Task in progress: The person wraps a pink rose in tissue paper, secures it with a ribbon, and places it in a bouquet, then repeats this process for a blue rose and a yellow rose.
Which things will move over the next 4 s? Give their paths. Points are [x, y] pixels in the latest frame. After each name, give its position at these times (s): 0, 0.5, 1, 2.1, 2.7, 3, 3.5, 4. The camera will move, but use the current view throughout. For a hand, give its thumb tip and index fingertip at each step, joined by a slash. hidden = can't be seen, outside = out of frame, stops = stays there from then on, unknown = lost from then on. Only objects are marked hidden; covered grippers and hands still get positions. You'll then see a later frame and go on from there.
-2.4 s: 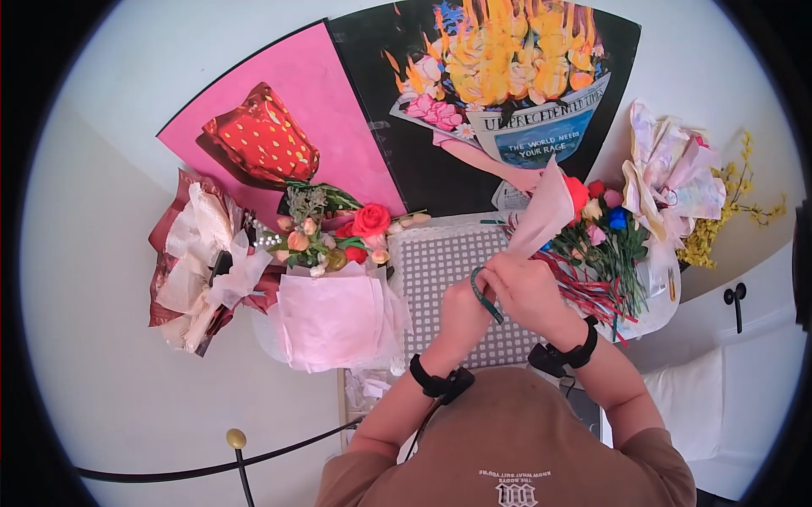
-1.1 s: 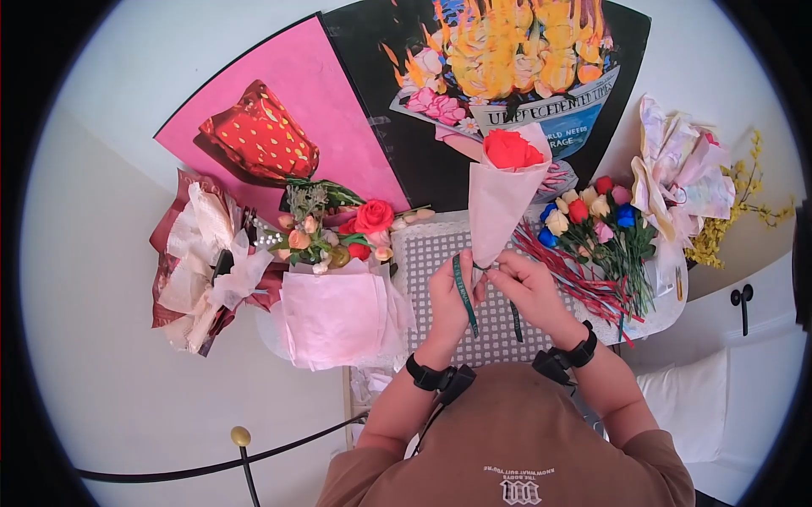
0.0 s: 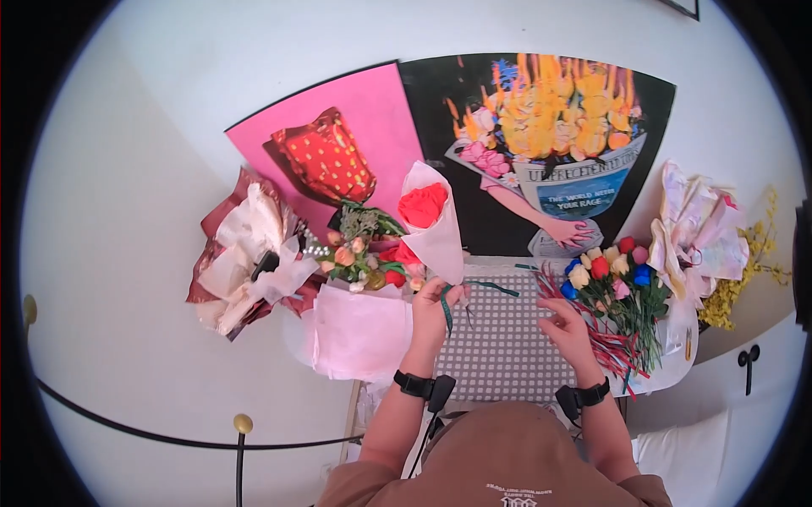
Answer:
red rose wrapped in pink tissue: [431, 228] [497, 255] [546, 276] [720, 196] [715, 216] [720, 224] [732, 282] [746, 261]
dark green ribbon: [457, 286] [490, 320] [519, 339] [695, 229] [687, 247] [690, 254] [696, 263] [702, 261]
left hand: [459, 288]/[457, 275] [496, 319]/[497, 305] [526, 345]/[529, 330] [485, 344]/[486, 340] stops
right hand: [541, 325]/[540, 305] [525, 323]/[524, 302] [539, 337]/[544, 323] [708, 225]/[710, 216] [702, 242]/[702, 241] [715, 260]/[716, 254] [710, 283]/[720, 275] [719, 265]/[724, 262]

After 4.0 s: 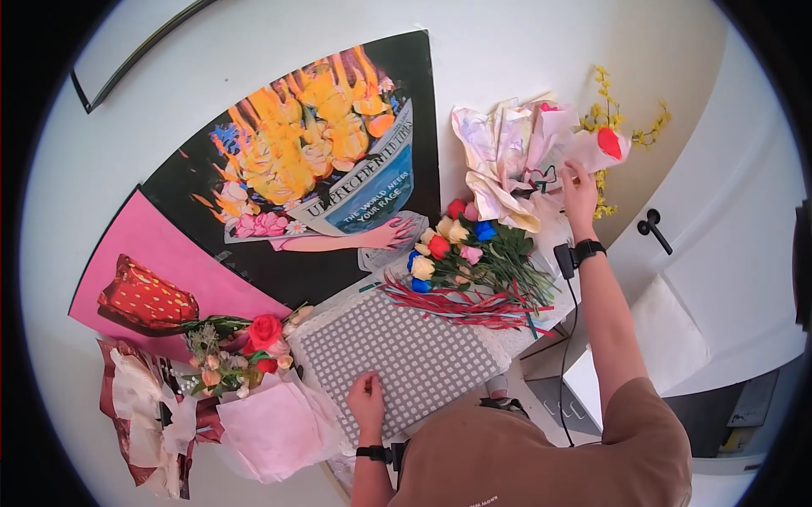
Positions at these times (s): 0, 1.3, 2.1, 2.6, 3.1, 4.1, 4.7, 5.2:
red rose wrapped in pink tissue: [594, 151] [553, 128] [555, 139] stops
dark green ribbon: [543, 179] [525, 171] stops
blue rose with leafy stem: [492, 241] [492, 241] [492, 241] [492, 241] [470, 276] [438, 321] [456, 303] [418, 309]
pale pink tissue sheet: [272, 428] [272, 428] [272, 428] [272, 428] [272, 428] [273, 426] [374, 371] [378, 371]
left hand: [374, 380]/[374, 376] [374, 380]/[374, 376] [374, 379]/[374, 376] [373, 379]/[374, 375] [334, 417]/[332, 412] [276, 381]/[277, 380] [363, 345]/[359, 328] [359, 402]/[344, 398]
right hand: [564, 172]/[569, 165] [533, 161]/[532, 157] [562, 186]/[557, 181] [524, 268]/[523, 262] [510, 296]/[509, 292] [475, 349]/[474, 346] [486, 341]/[484, 335] [458, 351]/[452, 341]

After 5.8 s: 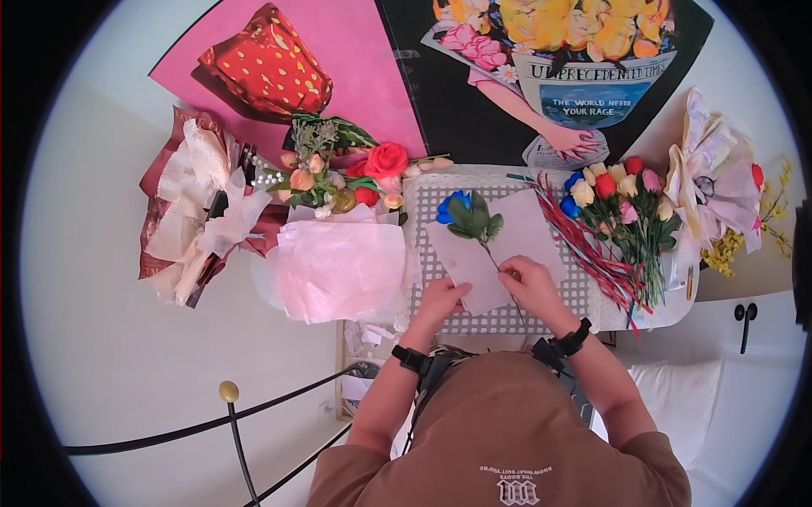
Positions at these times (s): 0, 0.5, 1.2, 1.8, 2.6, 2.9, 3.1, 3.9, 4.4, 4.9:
blue rose with leafy stem: [475, 226] [458, 237] [454, 241] [446, 247] [448, 247] [448, 252] [446, 252] [568, 174] [610, 205] [604, 220]
pale pink tissue sheet: [497, 250] [503, 231] [507, 227] [501, 222] [498, 224] [496, 224] [498, 224] [437, 216] [551, 235] [549, 242]
left hand: [468, 285]/[470, 286] [475, 275]/[482, 275] [485, 284]/[492, 274] [485, 288]/[489, 277] [489, 280]/[497, 272] [488, 280]/[495, 276] [480, 277]/[485, 276] [413, 246]/[410, 231] [543, 275]/[534, 264] [514, 225]/[498, 189]
right hand: [503, 276]/[504, 271] [491, 282]/[490, 272] [499, 295]/[494, 283] [497, 298]/[493, 285] [502, 294]/[504, 286] [506, 291]/[506, 284] [504, 293]/[503, 285] [583, 249]/[581, 245] [611, 273]/[608, 270] [603, 288]/[600, 284]

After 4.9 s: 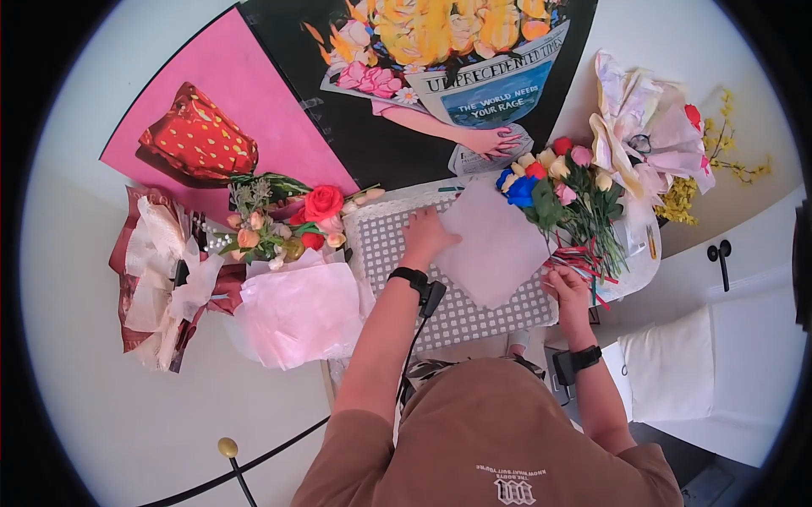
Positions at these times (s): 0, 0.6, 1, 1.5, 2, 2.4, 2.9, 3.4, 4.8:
blue rose with leafy stem: [538, 208] [469, 200] [419, 214] [462, 166] [413, 238] [405, 250] [409, 247] [402, 246] [398, 275]
pale pink tissue sheet: [490, 243] [415, 253] [414, 268] [430, 240] [438, 247] [445, 241] [446, 237] [443, 237] [437, 238]
left hand: [454, 235]/[431, 205] [398, 282]/[390, 279] [396, 295]/[390, 292] [414, 278]/[417, 269] [420, 297]/[426, 297] [435, 293]/[442, 293] [430, 291]/[438, 289] [434, 291]/[439, 292] [428, 306]/[431, 298]
right hand: [554, 273]/[551, 270] [503, 262]/[499, 260] [451, 264]/[451, 265] [490, 237]/[487, 240] [455, 281]/[450, 279] [458, 295]/[453, 284] [455, 296]/[452, 287] [451, 295]/[447, 287] [454, 302]/[455, 299]

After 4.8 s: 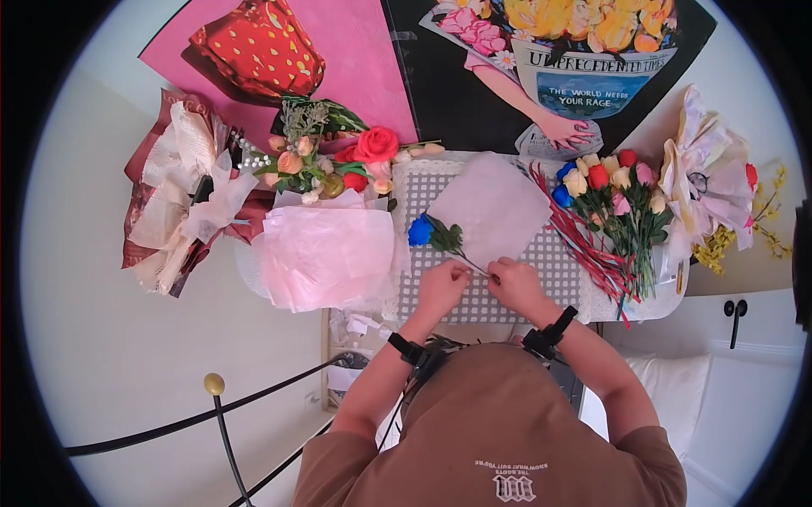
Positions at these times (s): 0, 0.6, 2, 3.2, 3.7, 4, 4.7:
blue rose with leafy stem: [441, 238] [445, 244] [447, 239] [448, 232] [450, 229] [451, 227] [454, 216]
left hand: [465, 278]/[469, 270] [472, 272]/[473, 267] [478, 274]/[480, 270] [489, 262]/[485, 262] [483, 270]/[485, 264] [485, 266]/[486, 263] [478, 265]/[478, 262]

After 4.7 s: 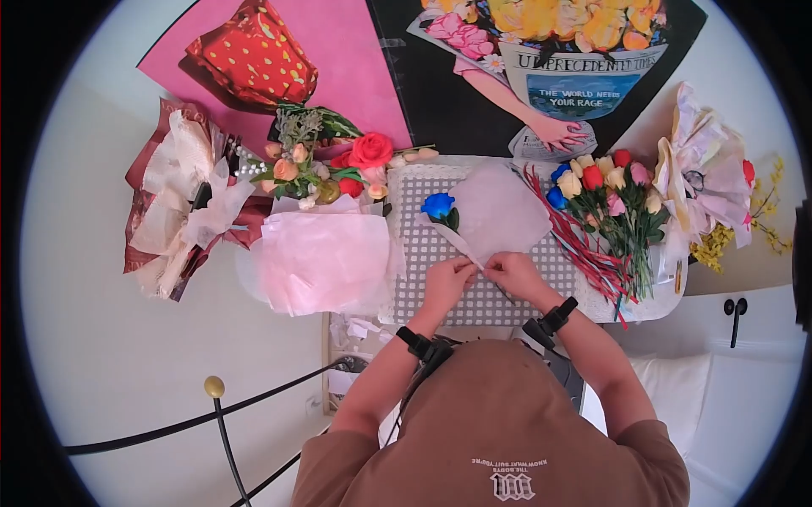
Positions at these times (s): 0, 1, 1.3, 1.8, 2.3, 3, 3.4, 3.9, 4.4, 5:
blue rose with leafy stem: [448, 219] [465, 200] [462, 183] [454, 136] [453, 104] [447, 103] [444, 84] [442, 87] [444, 86] [488, 144]
pale pink tissue sheet: [495, 213] [490, 231] [504, 224] [524, 203] [558, 156] [557, 150] [547, 125] [547, 122] [536, 122] [537, 197]
left hand: [473, 268]/[472, 265] [429, 266]/[430, 264] [425, 246]/[422, 239] [426, 211]/[420, 202] [467, 192]/[467, 183] [473, 188]/[475, 180] [478, 179]/[476, 172] [480, 175]/[479, 170] [481, 195]/[486, 186] [445, 232]/[447, 228]
right hand: [488, 272]/[491, 271] [498, 198]/[479, 183] [505, 170]/[493, 163] [572, 182]/[563, 164] [479, 249]/[474, 217] [483, 205]/[481, 186] [484, 202]/[490, 180] [491, 203]/[494, 182] [492, 216]/[490, 191] [670, 192]/[615, 119]

